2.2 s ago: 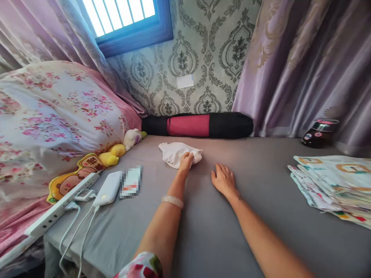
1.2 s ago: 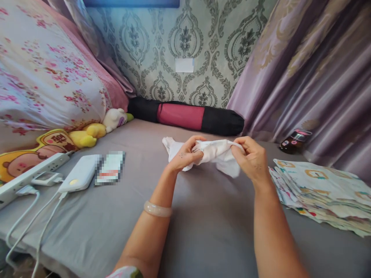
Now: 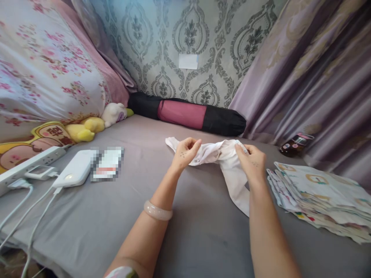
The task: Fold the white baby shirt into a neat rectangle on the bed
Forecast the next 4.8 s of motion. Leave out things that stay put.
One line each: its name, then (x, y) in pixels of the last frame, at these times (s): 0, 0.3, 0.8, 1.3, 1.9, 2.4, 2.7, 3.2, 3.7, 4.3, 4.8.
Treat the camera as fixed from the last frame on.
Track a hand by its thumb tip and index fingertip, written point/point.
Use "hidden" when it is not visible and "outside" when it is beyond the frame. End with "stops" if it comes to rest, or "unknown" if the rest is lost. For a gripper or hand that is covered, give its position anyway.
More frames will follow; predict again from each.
white baby shirt: (217, 154) (220, 154) (217, 155) (219, 156) (218, 154) (217, 161) (217, 165) (205, 170) (221, 130) (218, 116) (208, 133)
left hand: (202, 141)/(200, 149) (212, 163)/(207, 160) (200, 147)/(202, 143) (199, 152)/(200, 149) (190, 135)/(191, 139) (196, 148)/(191, 147) (184, 143)/(185, 140) (178, 117)/(173, 119) (184, 86)/(182, 87) (189, 81)/(185, 84) (184, 82)/(183, 85)
right hand: (236, 145)/(237, 147) (241, 145)/(241, 149) (240, 146)/(240, 149) (244, 143)/(244, 145) (238, 146)/(237, 148) (239, 152)/(237, 154) (251, 173)/(241, 160) (267, 140)/(264, 135) (269, 101)/(266, 104) (277, 89)/(274, 92) (267, 92)/(268, 99)

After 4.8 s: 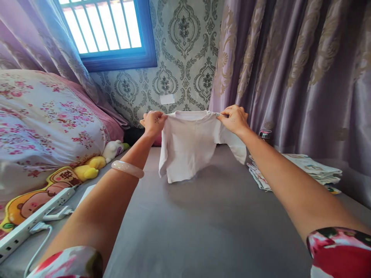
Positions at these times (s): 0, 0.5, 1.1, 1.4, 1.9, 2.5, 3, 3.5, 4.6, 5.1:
white baby shirt: (190, 145) (190, 141) (186, 165) (193, 192) (196, 193) (193, 191) (191, 188) (190, 187) (189, 181) (188, 182)
left hand: (165, 117)/(165, 119) (162, 114)/(164, 113) (124, 119)/(127, 115) (153, 137)/(154, 138) (172, 154)/(173, 155) (174, 158)/(174, 157) (175, 156)/(175, 157) (179, 157)/(178, 157) (209, 166)/(211, 164) (216, 170)/(212, 163)
right hand: (215, 113)/(219, 116) (217, 111)/(217, 114) (241, 112)/(238, 114) (217, 135)/(218, 137) (214, 155)/(213, 155) (207, 159)/(208, 160) (205, 157)/(206, 158) (199, 157)/(199, 157) (231, 175)/(228, 171) (243, 166)/(242, 166)

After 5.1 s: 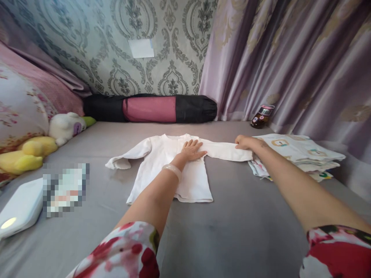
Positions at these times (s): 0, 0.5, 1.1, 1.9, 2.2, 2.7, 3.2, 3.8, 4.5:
white baby shirt: (174, 165) (174, 166) (174, 168) (174, 165) (174, 166) (176, 167) (179, 167) (179, 162) (182, 161)
left hand: (207, 152)/(202, 143) (208, 155)/(202, 143) (208, 153)/(200, 141) (207, 154)/(201, 143) (205, 153)/(197, 144) (176, 175)/(171, 165) (171, 170)/(169, 165) (140, 155)/(138, 157) (121, 154)/(119, 153)

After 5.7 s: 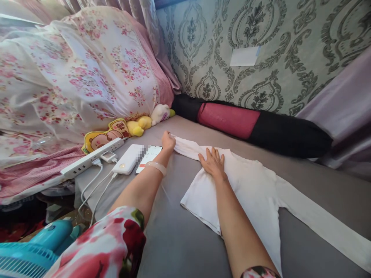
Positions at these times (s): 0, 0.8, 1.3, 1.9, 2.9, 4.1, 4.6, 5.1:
white baby shirt: (239, 197) (236, 194) (231, 194) (228, 189) (231, 192) (234, 198) (231, 194) (231, 194)
left hand: (173, 140)/(171, 133) (205, 145)/(205, 143) (202, 154)/(201, 154) (205, 171)/(201, 168) (200, 176)/(197, 169) (191, 195)/(188, 194) (233, 212)/(239, 204) (253, 234)/(245, 206)
right hand: (201, 155)/(207, 149) (214, 152)/(213, 148) (210, 151)/(208, 149) (265, 190)/(255, 184) (281, 221)/(278, 225) (280, 269)/outside (257, 225)/(246, 204) (245, 182)/(248, 175)

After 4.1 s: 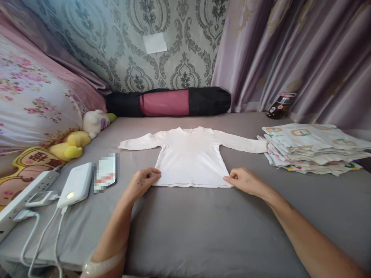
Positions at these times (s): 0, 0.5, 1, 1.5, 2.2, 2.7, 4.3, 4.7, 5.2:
left hand: (160, 174)/(160, 175) (194, 166)/(197, 159) (209, 171)/(201, 158) (211, 174)/(207, 160) (209, 173)/(205, 160) (208, 173)/(205, 161) (200, 166)/(201, 162) (200, 163)/(201, 163) (214, 141)/(214, 137)
right hand: (226, 178)/(234, 184) (209, 164)/(201, 157) (197, 143)/(198, 138) (195, 134)/(199, 130) (214, 142)/(216, 138) (245, 147)/(241, 146) (226, 121)/(230, 123) (229, 123)/(232, 123) (247, 120)/(251, 119)

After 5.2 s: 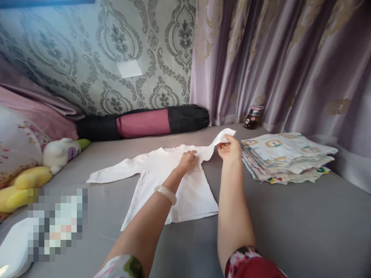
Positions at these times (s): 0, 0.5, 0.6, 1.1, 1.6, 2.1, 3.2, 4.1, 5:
left hand: (197, 159)/(197, 154) (203, 161)/(198, 148) (204, 162)/(198, 147) (194, 158)/(187, 149) (158, 160)/(156, 158) (155, 153)/(160, 152) (162, 158)/(161, 156) (164, 165)/(161, 156) (160, 168)/(163, 159)
right hand: (224, 136)/(227, 135) (220, 130)/(223, 127) (217, 130)/(219, 126) (200, 132)/(202, 128) (177, 148)/(178, 144) (171, 154)/(170, 150) (174, 156)/(178, 153) (191, 154)/(196, 148) (164, 162)/(163, 157)

